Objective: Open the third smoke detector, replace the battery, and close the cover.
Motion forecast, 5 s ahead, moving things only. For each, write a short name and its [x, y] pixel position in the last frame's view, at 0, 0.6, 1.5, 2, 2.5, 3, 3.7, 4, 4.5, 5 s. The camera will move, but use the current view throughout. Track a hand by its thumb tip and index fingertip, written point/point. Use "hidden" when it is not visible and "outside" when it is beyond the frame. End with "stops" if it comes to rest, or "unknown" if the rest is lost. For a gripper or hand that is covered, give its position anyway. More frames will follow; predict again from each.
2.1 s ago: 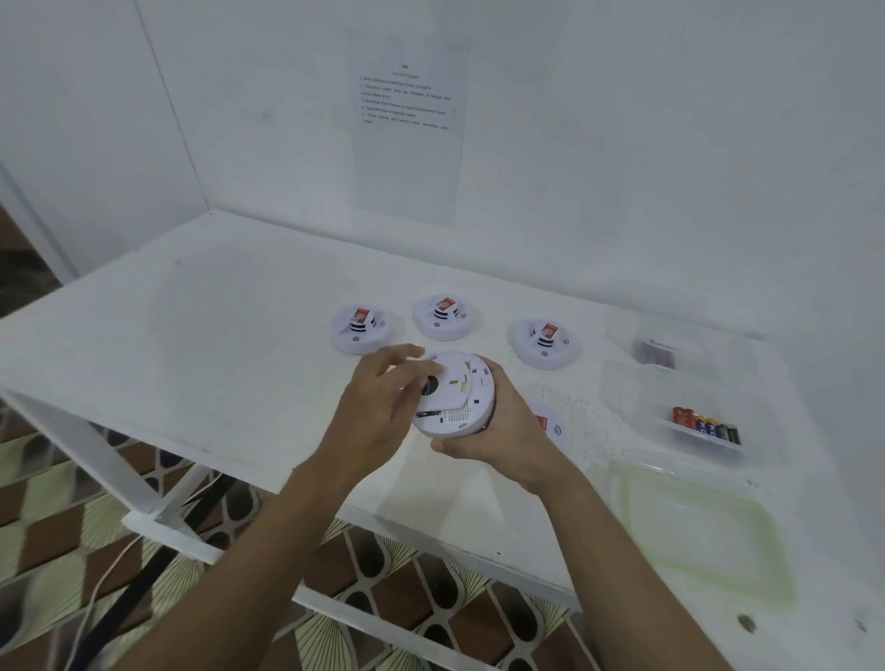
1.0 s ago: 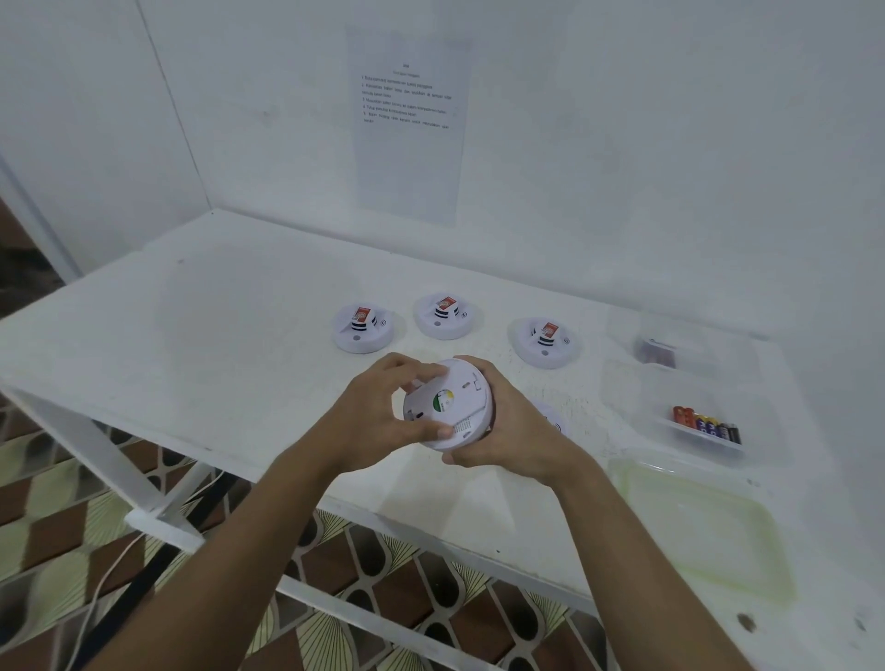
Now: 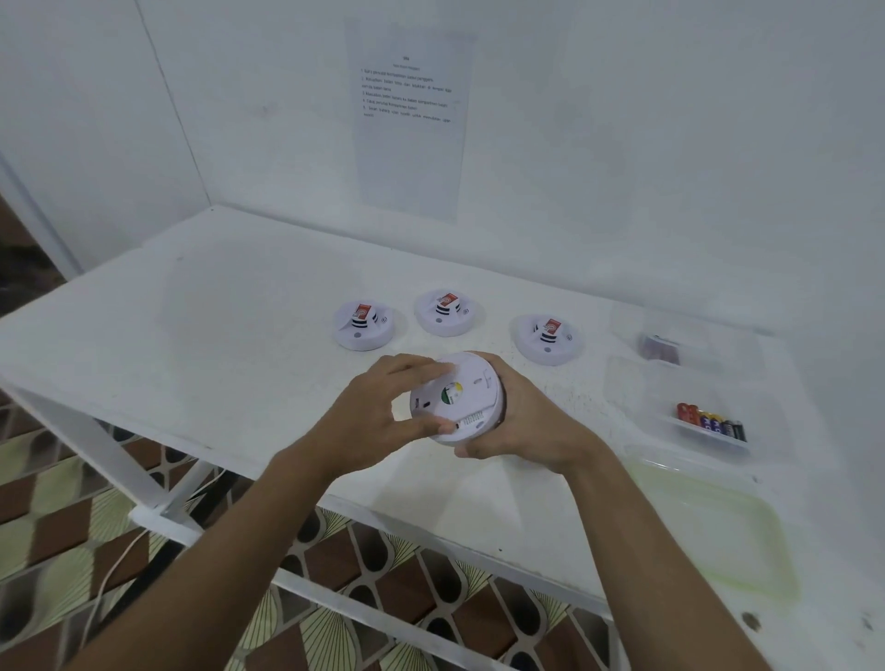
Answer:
round white smoke detector: [459, 397] [430, 373] [410, 385] [410, 384] [410, 384] [409, 359] [380, 335] [380, 334] [397, 327] [420, 325]
left hand: [449, 419]/[454, 365] [402, 384]/[402, 364] [411, 410]/[392, 355] [410, 410]/[393, 355] [410, 410]/[394, 355] [373, 366]/[378, 327] [331, 351]/[338, 307] [331, 349]/[336, 306] [355, 339]/[361, 296] [387, 330]/[382, 288]
right hand: [460, 454]/[450, 366] [465, 361]/[451, 345] [435, 396]/[442, 371] [435, 396]/[443, 369] [433, 396]/[442, 371] [438, 369]/[442, 345] [410, 343]/[414, 318] [409, 343]/[413, 318] [431, 333]/[432, 308] [456, 335]/[462, 306]

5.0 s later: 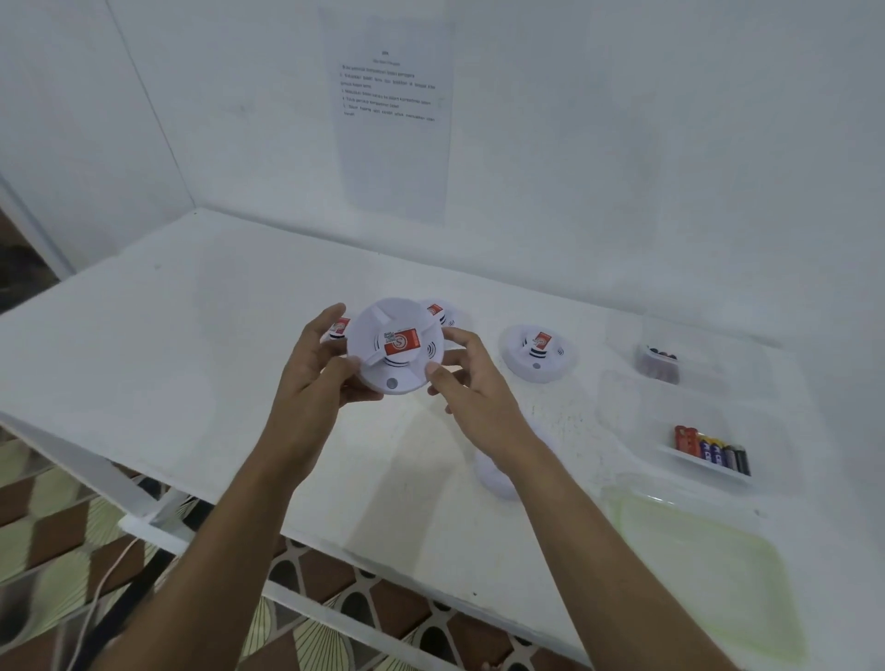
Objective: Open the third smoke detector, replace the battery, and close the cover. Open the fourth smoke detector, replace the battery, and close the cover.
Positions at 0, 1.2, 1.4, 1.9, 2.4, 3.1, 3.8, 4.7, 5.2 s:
round white smoke detector: [396, 344] [393, 386] [389, 397] [394, 416] stops
round white smoke detector: [440, 315] [440, 315] [440, 315] [440, 315] [427, 320] [422, 325] [373, 357] [417, 406] [522, 451]
white detector cover plate: hidden hidden hidden hidden hidden hidden [354, 356] [409, 406] [519, 451]
left hand: [353, 355]/[348, 309] [362, 374]/[359, 350] [360, 384]/[360, 368] [367, 397]/[373, 392] [324, 389]/[305, 368] [323, 388]/[306, 370] [328, 373]/[350, 376] [385, 400]/[375, 345] [500, 489]/[511, 407]
right hand: [428, 360]/[436, 327] [422, 389]/[424, 360] [413, 398]/[415, 376] [404, 408]/[416, 395] [410, 345]/[417, 318] [392, 337]/[434, 304] [359, 355]/[370, 342] [399, 472]/[417, 366] [525, 521]/[516, 408]

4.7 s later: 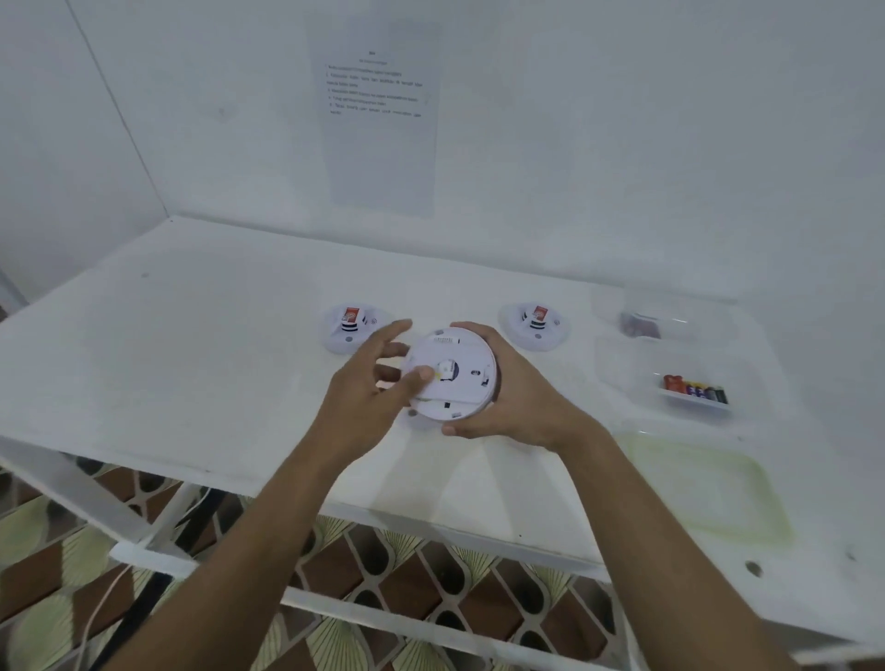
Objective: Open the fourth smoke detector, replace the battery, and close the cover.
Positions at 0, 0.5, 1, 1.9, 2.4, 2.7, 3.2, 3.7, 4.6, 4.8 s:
round white smoke detector: [451, 374] [563, 403] [599, 422] [554, 400] [589, 415] [639, 406] [751, 439] [857, 470] [819, 406] [804, 378]
white detector cover plate: [448, 372] [551, 400] [577, 416] [477, 460] stops
blue and yellow AA battery: hidden hidden hidden [545, 396] [570, 424] [608, 411] [699, 431] [783, 461] [754, 395] [714, 354]
black AA battery: hidden hidden hidden [562, 400] [577, 440] [607, 424] [695, 438] [786, 469] [770, 411] [758, 378]
left hand: [430, 366]/[410, 320] [541, 433]/[539, 363] [579, 457]/[552, 397] [480, 412]/[485, 397] [558, 375]/[569, 351] [599, 384]/[580, 354] [714, 400]/[703, 395] [786, 438]/[795, 434] [782, 388]/[775, 375] [729, 344]/[733, 336]
right hand: [447, 431]/[449, 336] [565, 458]/[545, 363] [598, 477]/[575, 380] [536, 451]/[549, 363] [602, 392]/[598, 371] [658, 397]/[657, 389] [768, 412]/[746, 392] [865, 442]/[851, 417] [829, 383]/[816, 364] [822, 358]/[812, 343]

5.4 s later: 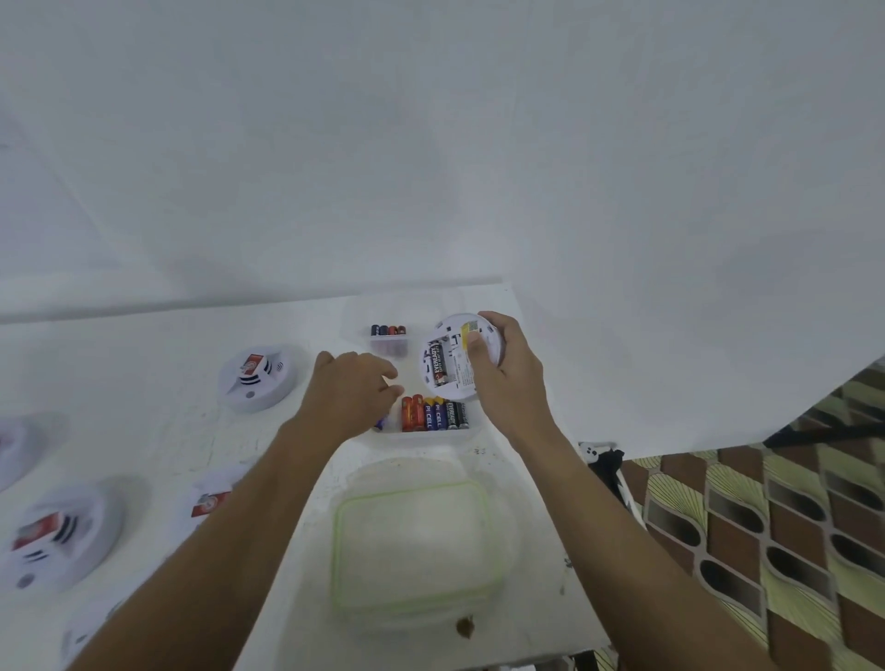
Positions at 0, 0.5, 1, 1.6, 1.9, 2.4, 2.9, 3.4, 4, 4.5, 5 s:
round white smoke detector: [460, 357] [443, 352] [435, 354] [448, 354] [464, 350] [455, 340] [450, 311] [461, 306] stops
black AA battery: [437, 362] [421, 358] [411, 363] [412, 358] [391, 403] [380, 420] stops
red AA battery: hidden hidden hidden hidden hidden hidden [398, 332] [409, 308] [441, 295] [447, 306] [448, 312]
left hand: [401, 373]/[395, 364] [419, 365]/[424, 344] [406, 375]/[413, 384] [391, 354]/[405, 342] [400, 373]/[405, 380] [400, 369]/[405, 365] [399, 316]/[397, 312] [413, 325]/[416, 315] [442, 302]/[457, 289] [444, 287]/[444, 281] [446, 286]/[443, 280]
right hand: [478, 334]/[478, 319] [457, 326]/[458, 311] [449, 327]/[446, 314] [467, 327]/[465, 314] [485, 326]/[483, 312] [473, 317]/[469, 301] [466, 288]/[465, 277] [477, 284]/[475, 276] stops

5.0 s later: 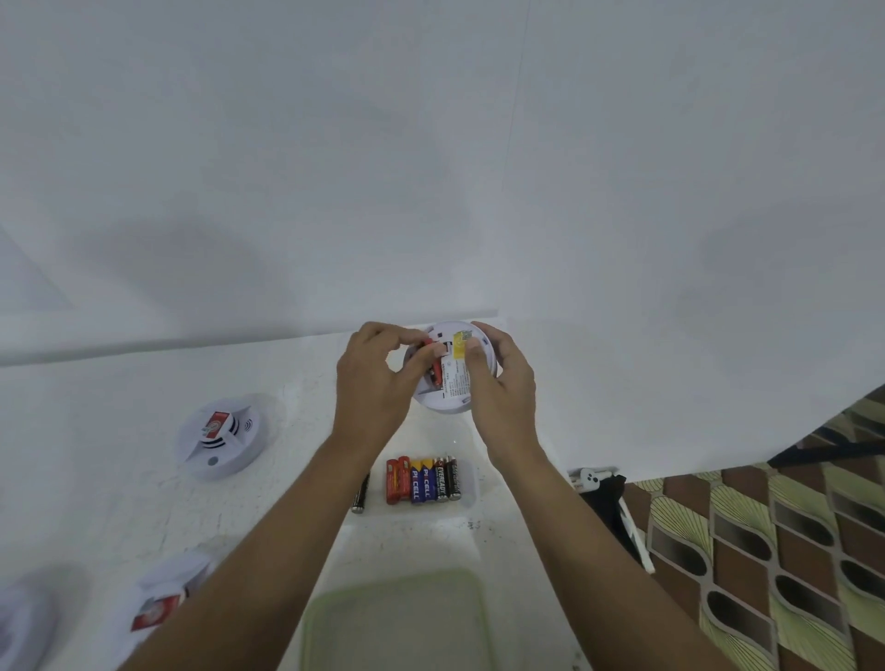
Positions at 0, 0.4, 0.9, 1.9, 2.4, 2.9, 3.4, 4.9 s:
round white smoke detector: [451, 367] [444, 369] [456, 367] [457, 366] [462, 367] [457, 374] [406, 392] [123, 646]
red AA battery: [437, 371] [432, 376] [443, 369] [446, 366] [446, 364] [440, 373] [392, 392] [106, 643]
red AA battery: hidden hidden hidden hidden [421, 364] [429, 377] [380, 398] [74, 654]
left hand: [434, 342]/[430, 334] [424, 346]/[421, 356] [415, 341]/[427, 343] [397, 361]/[393, 358] [431, 374]/[436, 362] [434, 392]/[443, 371] [377, 411]/[379, 377] outside
right hand: [475, 338]/[470, 325] [467, 338]/[464, 327] [479, 339]/[474, 331] [482, 343]/[476, 334] [482, 341]/[479, 333] [477, 345]/[467, 335] [434, 359]/[417, 346] outside/[145, 589]

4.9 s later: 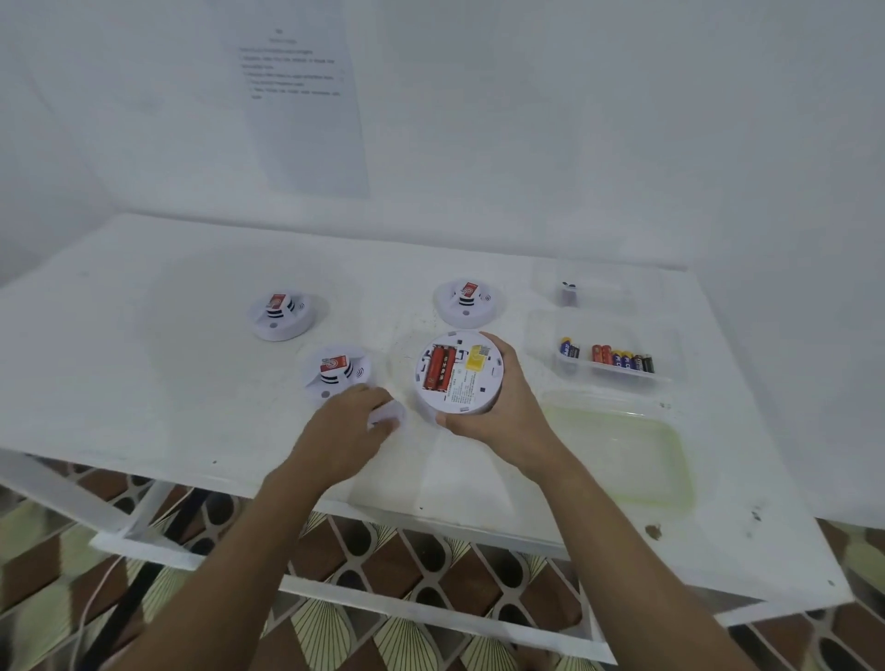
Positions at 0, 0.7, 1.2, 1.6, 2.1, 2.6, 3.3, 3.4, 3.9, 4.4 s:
round white smoke detector: [459, 372] [444, 368] [442, 372] [441, 381] [437, 382] [444, 383] [420, 351] [417, 350] stops
white detector cover plate: [386, 414] [403, 352] [411, 366] [408, 377] [426, 378] [433, 376] hidden hidden hidden hidden
red AA battery: [447, 369] [425, 383] hidden hidden hidden hidden hidden hidden hidden hidden
red AA battery: [434, 367] [411, 384] hidden hidden hidden hidden hidden hidden hidden hidden
left hand: [395, 417]/[392, 401] [394, 344]/[364, 331] [419, 378]/[420, 356] [419, 405]/[415, 344] [436, 407]/[429, 346] [425, 399]/[437, 349] [381, 351]/[391, 330] [374, 342]/[383, 319] [417, 377]/[389, 317] [415, 382]/[388, 320]
right hand: [444, 427]/[470, 347] [427, 420]/[447, 336] [430, 425]/[439, 342] [434, 435]/[437, 348] [431, 437]/[430, 346] [439, 436]/[432, 353] [462, 337]/[434, 341] [456, 341]/[443, 314] [444, 343]/[440, 307] [438, 349]/[440, 314]

